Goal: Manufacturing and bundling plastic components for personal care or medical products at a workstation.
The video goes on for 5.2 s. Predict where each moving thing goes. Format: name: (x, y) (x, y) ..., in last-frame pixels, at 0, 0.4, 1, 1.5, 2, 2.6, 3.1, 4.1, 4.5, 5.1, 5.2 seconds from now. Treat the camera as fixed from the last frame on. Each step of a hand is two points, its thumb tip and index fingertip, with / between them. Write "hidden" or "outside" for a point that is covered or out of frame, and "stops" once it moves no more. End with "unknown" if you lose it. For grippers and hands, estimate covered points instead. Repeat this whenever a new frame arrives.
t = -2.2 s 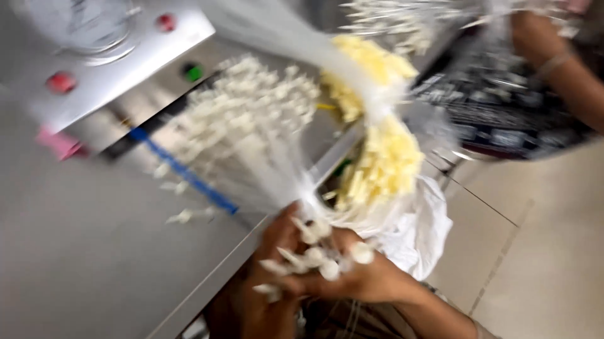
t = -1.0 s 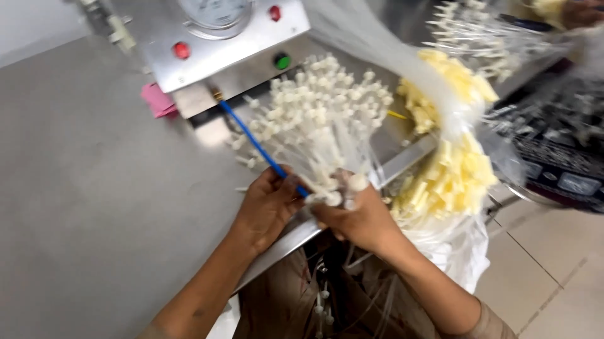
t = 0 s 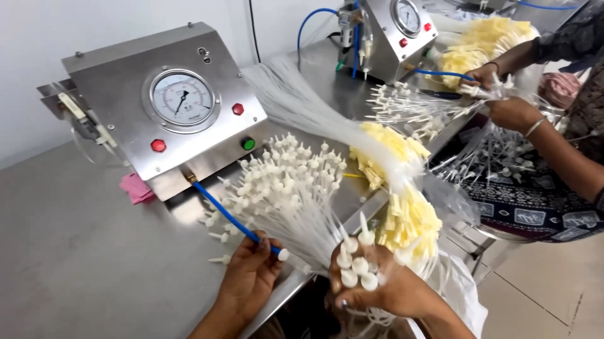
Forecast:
bunch of clear tubes with white spikes: (357, 266) (335, 251) (332, 257) (365, 298) (319, 249) (348, 246) (349, 240) (340, 245) (337, 245) (323, 255) (311, 252)
right hand: (335, 308)/(332, 277) (314, 281)/(313, 244) (317, 289)/(312, 250) (345, 332)/(332, 296) (304, 276)/(297, 256) (330, 267)/(327, 244) (327, 279)/(326, 250) (318, 271)/(317, 254) (322, 279)/(315, 258) (299, 269)/(300, 256) (291, 265)/(293, 249)

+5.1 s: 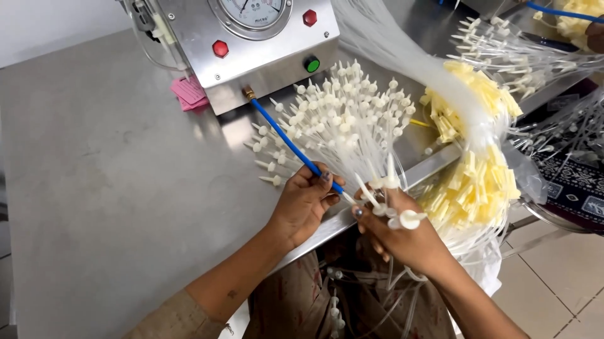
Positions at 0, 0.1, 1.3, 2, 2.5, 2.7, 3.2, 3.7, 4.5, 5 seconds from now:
bunch of clear tubes with white spikes: (387, 207) (374, 201) (427, 211) (425, 210) (433, 236) (416, 224) (364, 200) (423, 218) (416, 210) (426, 225)
right hand: (358, 214)/(360, 202) (349, 208)/(354, 193) (380, 234)/(391, 225) (381, 227)/(391, 220) (395, 250)/(395, 238) (388, 236)/(379, 223) (345, 202)/(347, 189) (399, 235)/(386, 216) (371, 231)/(377, 220) (395, 238)/(380, 212)

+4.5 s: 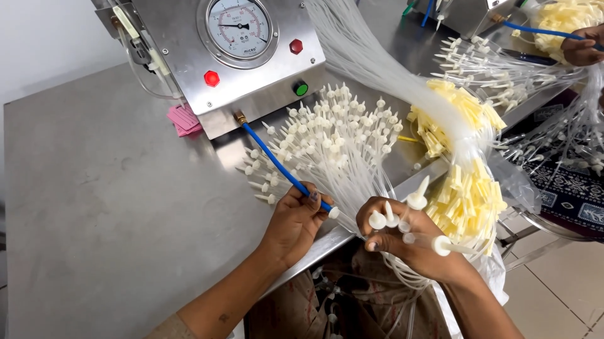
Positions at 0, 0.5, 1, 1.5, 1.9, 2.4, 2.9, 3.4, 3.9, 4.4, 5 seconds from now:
bunch of clear tubes with white spikes: (404, 222) (415, 236) (347, 192) (423, 234) (412, 215) (410, 211) (420, 257) (352, 204) (402, 219) (408, 214) (401, 211)
right hand: (363, 246)/(368, 234) (386, 252)/(370, 226) (336, 208)/(334, 195) (389, 255)/(374, 240) (378, 243)/(374, 237) (374, 236)/(371, 232) (388, 271)/(373, 271) (339, 214)/(333, 193) (386, 234)/(380, 231) (374, 240)/(372, 234) (366, 237)/(366, 232)

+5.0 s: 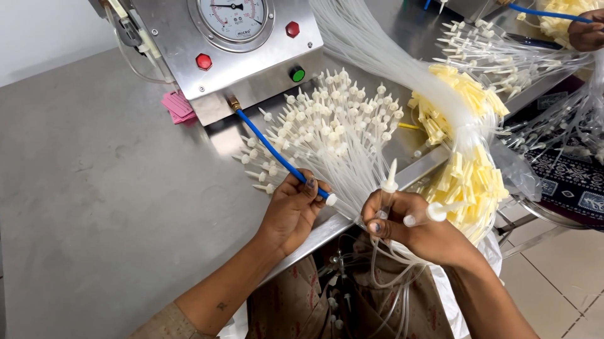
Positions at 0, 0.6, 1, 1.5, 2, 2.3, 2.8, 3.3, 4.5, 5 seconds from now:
bunch of clear tubes with white spikes: (404, 205) (375, 216) (359, 194) (413, 224) (382, 203) (380, 202) (364, 214) (336, 195) (341, 207) (377, 303)
right hand: (366, 230)/(367, 226) (359, 230)/(347, 232) (338, 196)/(334, 220) (389, 241)/(381, 243) (359, 222)/(361, 215) (358, 222)/(362, 215) (365, 233)/(364, 232) (335, 193)/(340, 215) (379, 231)/(377, 228) (413, 250)/(405, 258)

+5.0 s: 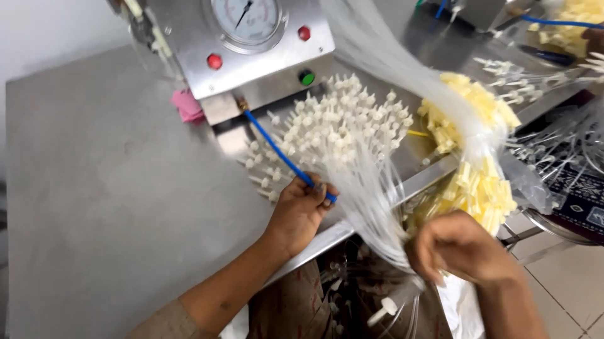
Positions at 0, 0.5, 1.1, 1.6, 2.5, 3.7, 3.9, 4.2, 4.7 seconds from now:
blue air hose: (284, 157) (287, 158) (291, 144) stops
bunch of clear tubes with white spikes: hidden hidden (405, 127) (384, 67) (551, 166) outside outside (597, 169) (503, 229)
left hand: (322, 185)/(317, 184) (322, 179)/(326, 184) (401, 177)/(396, 178) (393, 70)/(406, 82) (522, 226)/(510, 202) (528, 241)/(508, 224) (512, 238)/(495, 221) (503, 237)/(486, 240) (493, 247)/(458, 159)
right hand: (425, 254)/(417, 262) (362, 145)/(394, 162) (408, 124)/(402, 131) (405, 177)/(401, 188) outside (553, 221)/(531, 193) (544, 209)/(521, 194) (553, 177)/(530, 184) (497, 263)/(471, 229)

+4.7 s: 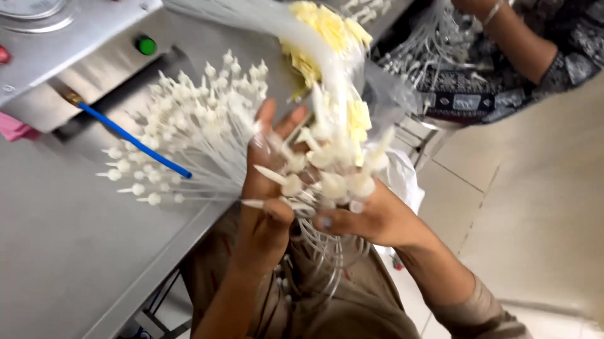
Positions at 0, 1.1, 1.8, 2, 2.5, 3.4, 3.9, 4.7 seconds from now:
blue air hose: (133, 140) (133, 140) (114, 164) (121, 170) (117, 168) (114, 163) (112, 164) (116, 167)
bunch of clear tubes with white spikes: (330, 179) (281, 169) (196, 160) (178, 161) (237, 156) (264, 148) (252, 152) (250, 164)
left hand: (294, 216)/(274, 120) (139, 192)/(170, 189) (160, 188)/(156, 181) (172, 192)/(160, 183) (168, 184)/(159, 179) stops
right hand: (338, 213)/(317, 186) (271, 213)/(258, 199) (189, 202)/(188, 193) (174, 203)/(171, 192) (229, 187)/(222, 182) (238, 187)/(240, 178) (226, 198)/(227, 190) (228, 209)/(238, 215)

